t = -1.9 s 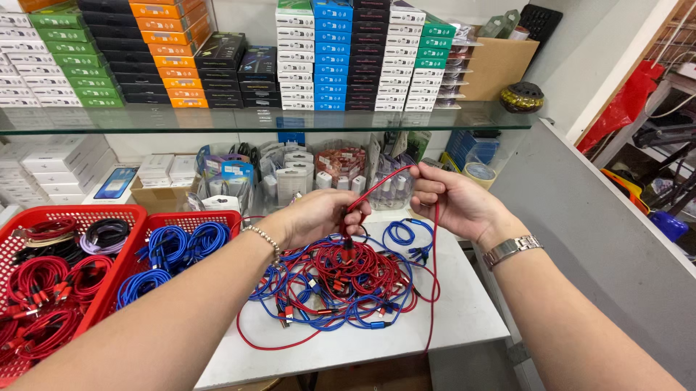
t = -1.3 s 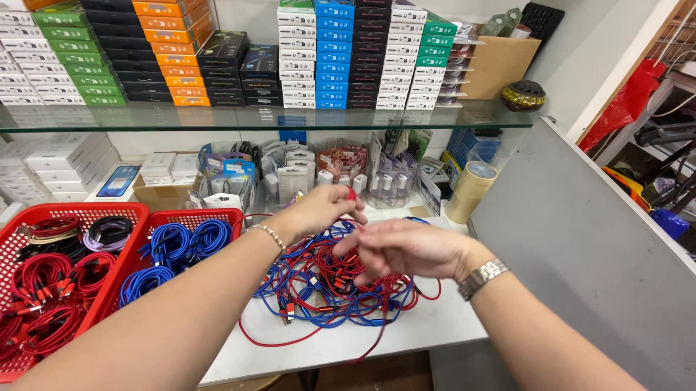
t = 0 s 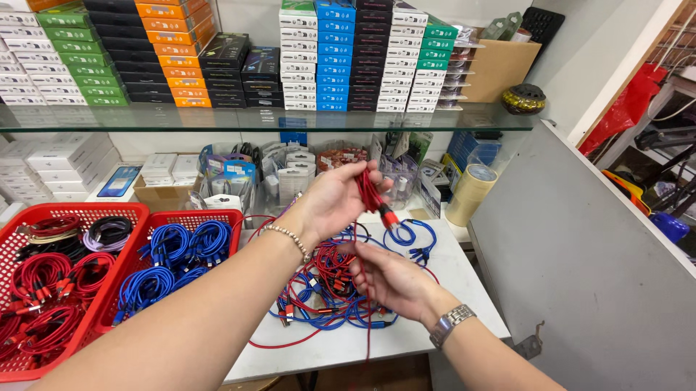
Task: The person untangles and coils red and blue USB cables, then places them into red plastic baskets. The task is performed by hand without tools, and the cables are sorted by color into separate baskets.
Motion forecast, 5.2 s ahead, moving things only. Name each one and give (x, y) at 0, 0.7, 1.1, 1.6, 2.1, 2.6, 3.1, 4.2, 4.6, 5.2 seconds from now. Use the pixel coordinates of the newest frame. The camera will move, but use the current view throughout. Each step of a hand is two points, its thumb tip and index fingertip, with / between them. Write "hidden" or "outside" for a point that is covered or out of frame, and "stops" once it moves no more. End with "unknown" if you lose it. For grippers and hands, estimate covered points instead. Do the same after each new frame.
red braided USB cable: (370, 195) (366, 199) (336, 241) (342, 195) (336, 224) (356, 217) (350, 217) (222, 230) (81, 257) outside
left hand: (364, 164)/(375, 171) (359, 170)/(373, 176) (354, 225)/(346, 256) (351, 175)/(356, 184) (337, 204)/(345, 221) (352, 211)/(357, 209) (343, 204)/(347, 210) (204, 237)/(198, 232) (37, 269)/(36, 266) outside
right hand: (362, 246)/(344, 251) (370, 238)/(359, 244) (394, 234)/(386, 246) (346, 240)/(339, 239) (346, 214)/(343, 212) (360, 210)/(354, 210) (354, 209)/(343, 210) (240, 222)/(242, 216) (104, 241)/(108, 233) (15, 287)/(17, 278)

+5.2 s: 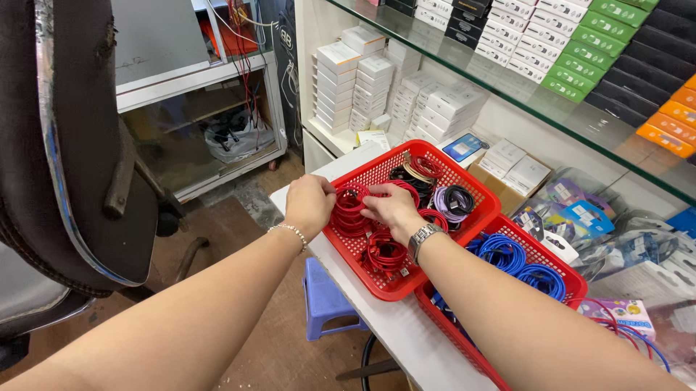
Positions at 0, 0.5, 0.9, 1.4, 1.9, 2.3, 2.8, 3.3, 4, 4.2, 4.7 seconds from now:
left hand: (330, 196)/(332, 194) (353, 196)/(347, 181) (498, 250)/(491, 235) (662, 383)/(648, 365) outside outside (659, 345)/(646, 346) outside outside/(628, 382) outside outside
right hand: (367, 199)/(368, 190) (382, 204)/(388, 194) (495, 247)/(492, 240) outside outside outside outside outside outside outside outside

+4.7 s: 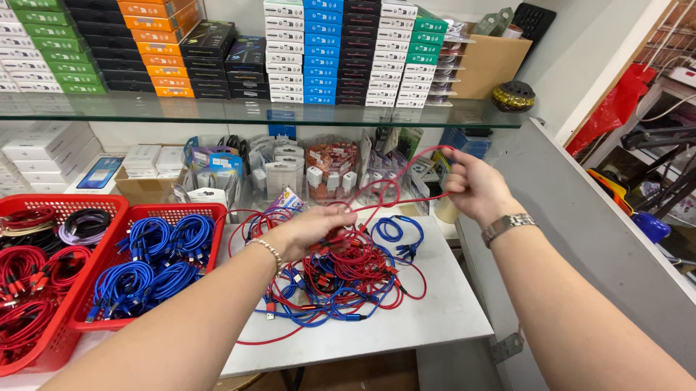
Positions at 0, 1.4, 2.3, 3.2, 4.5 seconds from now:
red braided USB cable: (383, 193) (342, 199) (328, 192) (331, 171) (315, 172)
left hand: (350, 216)/(351, 227) (343, 210)/(331, 174) (347, 213)/(341, 220) (248, 203)/(252, 204) (249, 146)/(255, 152)
right hand: (454, 149)/(447, 149) (354, 190)/(357, 205) (339, 191)/(331, 198) (423, 124)/(408, 132) (401, 203)/(397, 216)

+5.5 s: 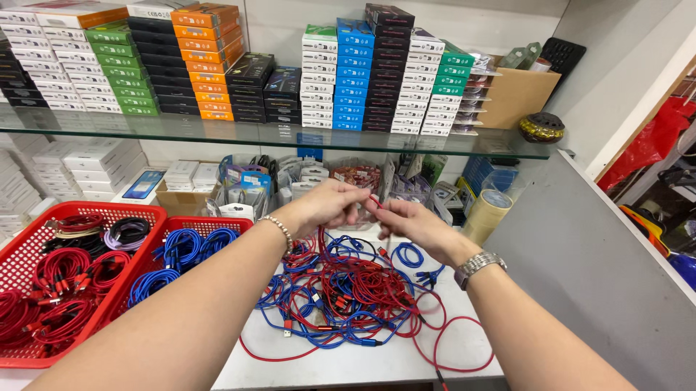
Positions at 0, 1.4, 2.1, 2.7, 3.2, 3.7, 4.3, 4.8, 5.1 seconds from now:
red braided USB cable: (368, 206) (358, 176) (376, 189) (376, 218) (353, 221) (368, 167) (385, 203) (353, 228) (371, 210)
left hand: (365, 192)/(370, 210) (357, 133)/(373, 133) (376, 153)/(388, 163) (384, 181)/(392, 200) (359, 206)/(351, 223) (356, 138)/(370, 138) (383, 169)/(394, 183) (362, 221)/(346, 234) (371, 181)/(370, 196)
right hand: (380, 214)/(375, 220) (344, 251)/(333, 263) (380, 229)/(367, 234) (414, 201)/(408, 210) (393, 224)/(381, 235) (360, 248)/(341, 247) (416, 226)/(410, 232) (395, 239)/(384, 247) (412, 213)/(406, 219)

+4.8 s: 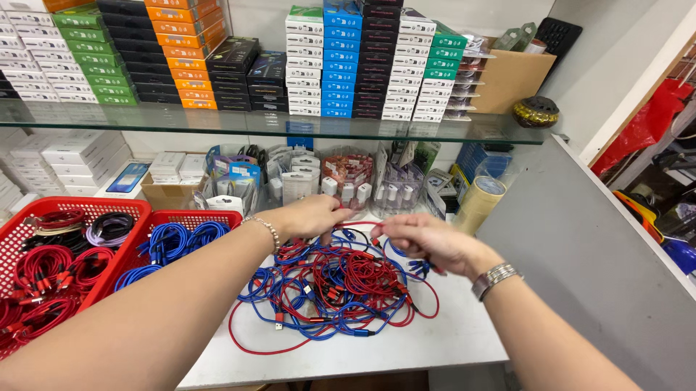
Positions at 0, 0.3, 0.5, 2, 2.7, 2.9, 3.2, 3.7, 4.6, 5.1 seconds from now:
red braided USB cable: (343, 220) (360, 202) (346, 192) (337, 212) (251, 224) (201, 229) (115, 235) (80, 260) (97, 266) (97, 266)
left hand: (351, 213)/(336, 227) (359, 172)/(358, 187) (347, 157)/(353, 165) (327, 210)/(321, 204) (238, 222)/(236, 219) (185, 231)/(181, 229) (103, 242)/(97, 242) (75, 264)/(72, 269) (213, 216)/(212, 218) (256, 228)/(255, 232)
right hand: (385, 230)/(375, 239) (402, 204)/(397, 210) (357, 228)/(352, 230) (346, 211)/(344, 212) (268, 219)/(268, 225) (221, 224)/(225, 219) (146, 226)/(153, 219) (112, 243)/(115, 235) (231, 229)/(233, 221) (303, 244)/(302, 244)

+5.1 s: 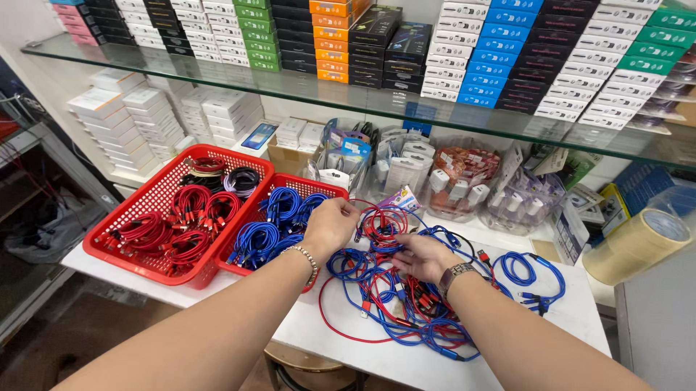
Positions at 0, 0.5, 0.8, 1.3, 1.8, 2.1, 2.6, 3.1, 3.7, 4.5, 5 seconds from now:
blue braided USB cable: (349, 264) (403, 220) (419, 233) (489, 232) (485, 241) (502, 242) (512, 247) (513, 258) (507, 240) (491, 228) (490, 226)
left hand: (357, 212)/(354, 214) (405, 188)/(404, 203) (411, 209)/(417, 214) (380, 210)/(384, 212) (451, 239)/(457, 242) (420, 209)/(429, 215) (498, 261)/(497, 273) (490, 227)/(474, 251) (502, 251)/(479, 245) (483, 200)/(489, 220) (489, 217)/(483, 231)
right hand: (396, 236)/(395, 235) (381, 251)/(382, 228) (463, 228)/(453, 229) (513, 228)/(506, 229) (508, 233)/(493, 235) (567, 248)/(555, 249) (533, 219)/(503, 224) (563, 239)/(539, 247) (539, 236)/(535, 249) (495, 257)/(479, 259) (586, 300)/(572, 309)

